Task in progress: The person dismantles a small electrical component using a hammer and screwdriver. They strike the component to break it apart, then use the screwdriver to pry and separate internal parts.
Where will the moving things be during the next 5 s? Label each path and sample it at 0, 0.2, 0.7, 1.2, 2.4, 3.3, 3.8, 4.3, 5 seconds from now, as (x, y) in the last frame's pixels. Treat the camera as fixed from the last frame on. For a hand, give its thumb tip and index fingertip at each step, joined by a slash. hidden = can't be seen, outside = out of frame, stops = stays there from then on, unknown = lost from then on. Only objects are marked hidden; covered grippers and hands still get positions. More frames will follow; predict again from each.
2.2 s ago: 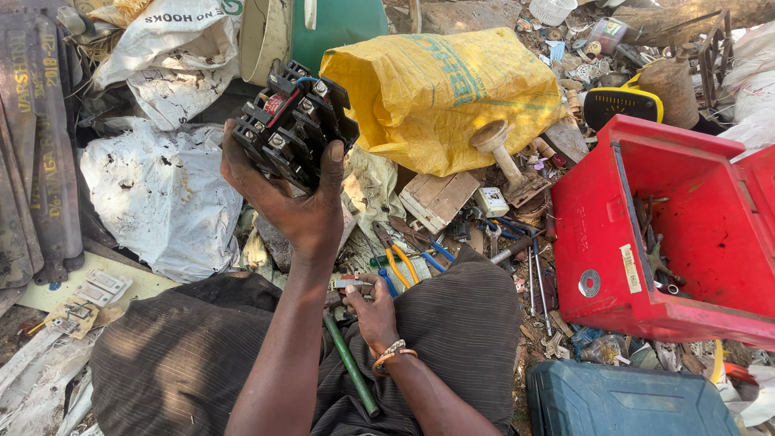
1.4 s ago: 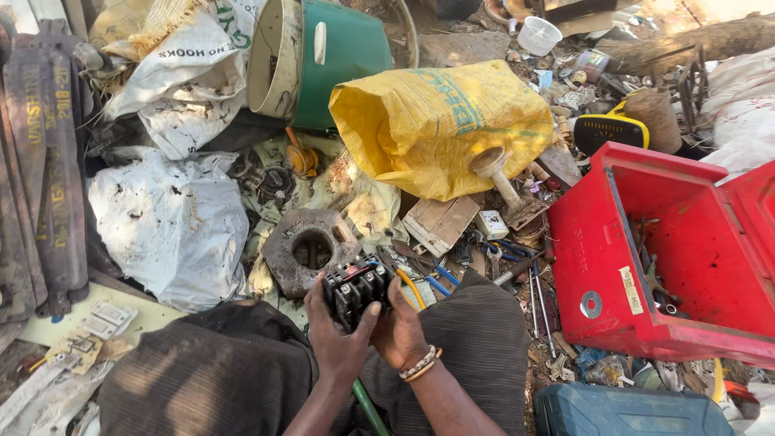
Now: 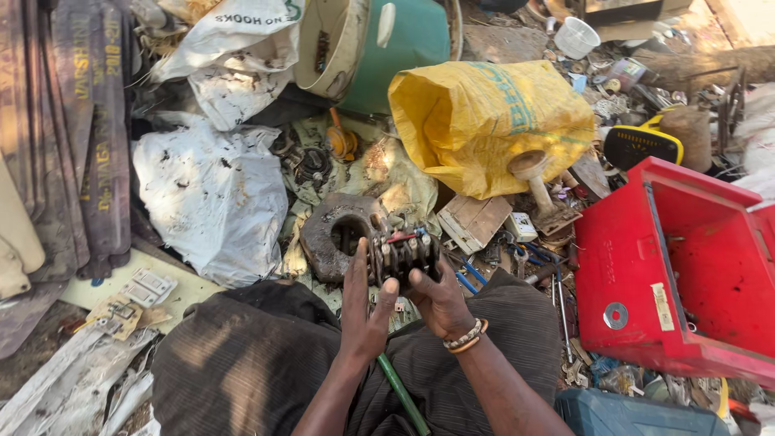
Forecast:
black electrical contactor block: (403, 257) (440, 222) (422, 209) (300, 254) (368, 213) (536, 90) hidden hidden hidden
small relay with red plastic coil: (422, 274) (422, 274) (422, 274) (422, 274) (422, 274) (422, 274) (422, 274) (380, 302) (371, 273)
left hand: (395, 284)/(359, 243) (387, 285)/(361, 249) (367, 221)/(354, 199) (282, 256)/(278, 239) (416, 244)/(345, 180) (305, 276)/(287, 251) (292, 270)/(281, 257) (317, 282)/(312, 273) (350, 292)/(331, 275)
right hand: (415, 274)/(408, 241) (452, 237)/(445, 201) (420, 213)/(439, 195) (359, 286)/(374, 253) (442, 239)/(403, 219) (483, 200)/(471, 200) (423, 261)/(430, 259) (377, 326)/(388, 308) (354, 288)/(353, 286)

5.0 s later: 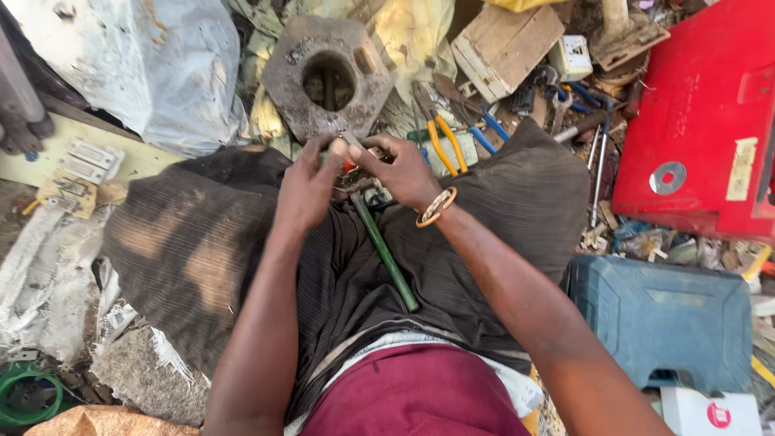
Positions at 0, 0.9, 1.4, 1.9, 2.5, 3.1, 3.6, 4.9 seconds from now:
small relay with red plastic coil: (350, 163) (354, 99) (359, 85) (313, 66) (292, 57) (293, 61) (291, 73) (302, 71)
hammer with green handle: (380, 246) (380, 246) (386, 241) (417, 210) (349, 130) (358, 99) (370, 120) (350, 137)
left hand: (352, 158)/(330, 134) (374, 135)/(330, 95) (366, 130)/(336, 81) (343, 118)/(304, 73) (333, 112)/(277, 45) (329, 129)/(276, 56) (319, 135)/(286, 69) (326, 132)/(301, 68)
right hand: (358, 153)/(358, 147) (368, 195)/(380, 176) (359, 229)/(368, 218) (399, 202)/(410, 161) (338, 123)/(351, 81) (354, 108)/(370, 63) (364, 118)/(377, 82) (339, 131)/(354, 103)

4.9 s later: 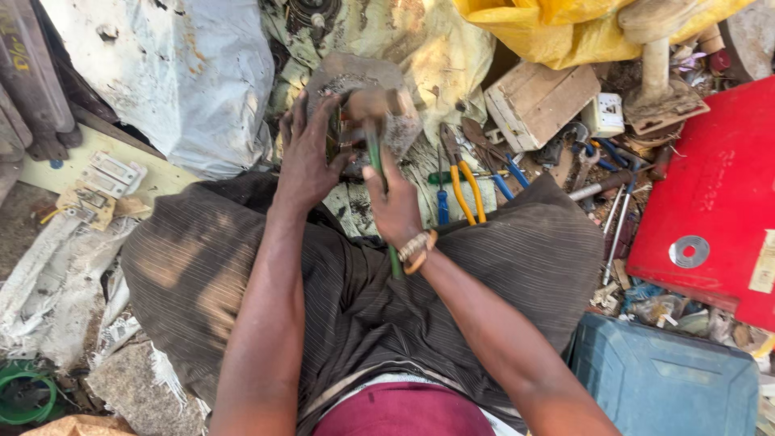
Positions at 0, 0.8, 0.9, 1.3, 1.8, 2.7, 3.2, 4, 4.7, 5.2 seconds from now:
small relay with red plastic coil: (344, 121) (356, 127) (359, 127) (362, 128) (358, 129) (348, 111) (342, 120) (359, 118) (372, 117) (372, 117)
hammer with green handle: (381, 184) (479, 134) (406, 174) (448, 142) (429, 226) (419, 203) (397, 161) (405, 261) (401, 257) (404, 263)
left hand: (352, 161)/(336, 99) (351, 162)/(338, 96) (354, 161)/(343, 94) (351, 161)/(348, 96) (351, 168)/(353, 97) (331, 131)/(325, 127) (320, 132)/(310, 119) (314, 140)/(314, 145) outside (326, 112)/(315, 99)
right hand: (367, 165)/(384, 136) (457, 151)/(470, 123) (399, 161)/(415, 135) (436, 150)/(448, 125) (421, 204)/(420, 187) (412, 187)/(410, 167) (385, 152)/(396, 128) (379, 244)/(389, 224) (376, 253)/(387, 231) (428, 157)/(451, 126)

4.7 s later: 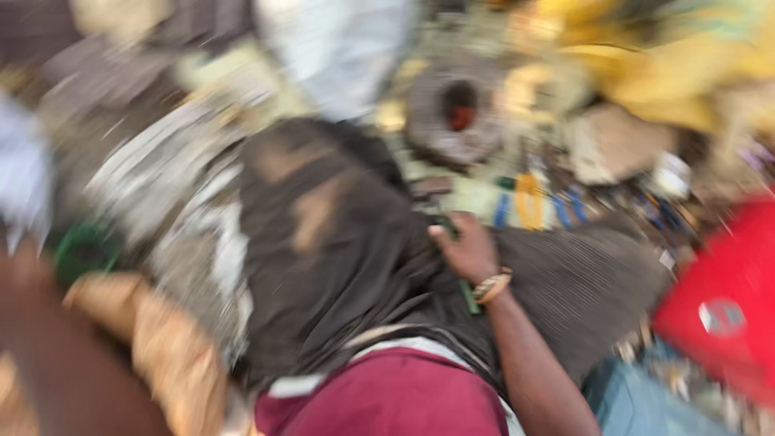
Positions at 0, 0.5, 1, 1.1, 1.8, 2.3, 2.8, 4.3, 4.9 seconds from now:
small relay with red plastic coil: (460, 117) (460, 117) (460, 117) (460, 117) (468, 100) (429, 131) (433, 120) (428, 126) (433, 131)
hammer with green handle: (453, 245) (454, 251) (454, 251) (454, 251) (454, 251) (454, 251) (456, 238) (454, 178) (480, 175)
black switch block with blue-grey bracket: hidden (558, 78) (565, 68) (581, 96) (656, 148) (651, 156) stops
left hand: (36, 150)/(27, 141) (453, 86)/(448, 73) (455, 109)/(454, 100) (472, 110)/(475, 99) (467, 114)/(472, 82) (431, 140)/(432, 110) (426, 134)/(431, 109) (420, 136)/(425, 88) (421, 152)/(426, 98)
right hand: (438, 229)/(450, 216) (520, 155)/(546, 139) (537, 85)/(577, 67) (552, 115)/(588, 94) (619, 155)/(671, 156) (605, 171)/(649, 168) (441, 225)/(444, 220) (444, 181)/(458, 165) (474, 185)/(488, 161)

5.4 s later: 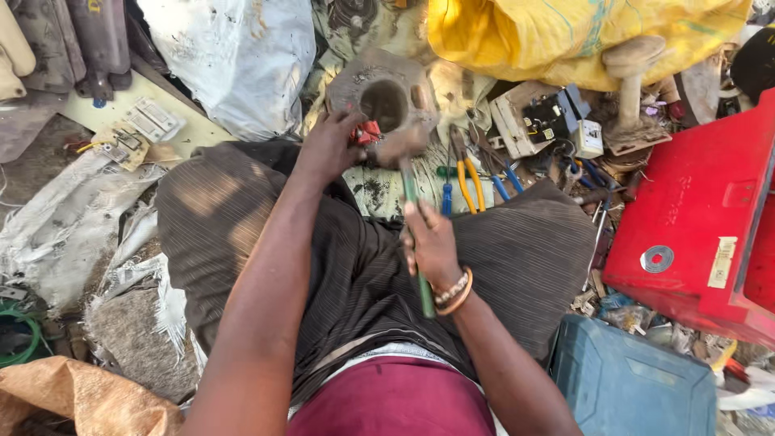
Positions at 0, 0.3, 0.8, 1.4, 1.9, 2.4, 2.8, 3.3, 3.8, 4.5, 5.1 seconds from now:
small relay with red plastic coil: (367, 131) (389, 130) (434, 179) (441, 191) (451, 196) (464, 207) (452, 197) (441, 185) (446, 187) (423, 154) (432, 153)
hammer with green handle: (414, 228) (407, 253) (411, 261) stops
left hand: (363, 152)/(364, 111) (393, 153)/(388, 117) (428, 169)/(429, 149) (424, 162)/(436, 148) (392, 143)/(395, 134) (137, 165)/(123, 130) (188, 208)/(156, 174) (442, 209)/(446, 166) (447, 190)/(446, 165) (415, 145)/(415, 141) (387, 133)/(393, 137)
right hand: (409, 210)/(397, 208) (394, 219)/(391, 223) (455, 181)/(445, 168) (429, 190)/(431, 182) (438, 201)/(442, 191) (477, 201)/(467, 197) (477, 191)/(452, 178) (482, 189)/(446, 186) (451, 190)/(447, 179) (421, 159)/(423, 148) (450, 153)/(434, 147)

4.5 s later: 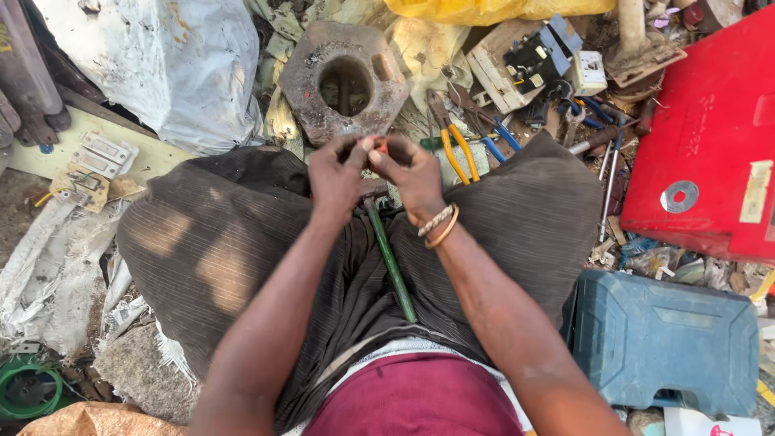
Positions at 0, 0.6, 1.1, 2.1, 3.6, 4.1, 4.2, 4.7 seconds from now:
small relay with red plastic coil: (379, 147) (388, 144) (389, 143) (418, 135) (346, 140) stops
hammer with green handle: (387, 254) (387, 254) (387, 254) (387, 254) (434, 186) (422, 158) (394, 185) (378, 193)
left hand: (368, 139)/(369, 133) (336, 131)/(345, 132) (378, 145)/(381, 143) (125, 229)/(103, 227) (347, 156)/(334, 129) (338, 150)/(335, 128) (338, 154)/(335, 130) (341, 156)/(336, 133)
right hand: (376, 153)/(379, 139) (407, 141)/(390, 136) (403, 143)/(392, 136) (431, 139)/(421, 123) (423, 202)/(450, 155) (408, 178)/(427, 133) (375, 173)/(386, 140) (368, 171)/(375, 163)

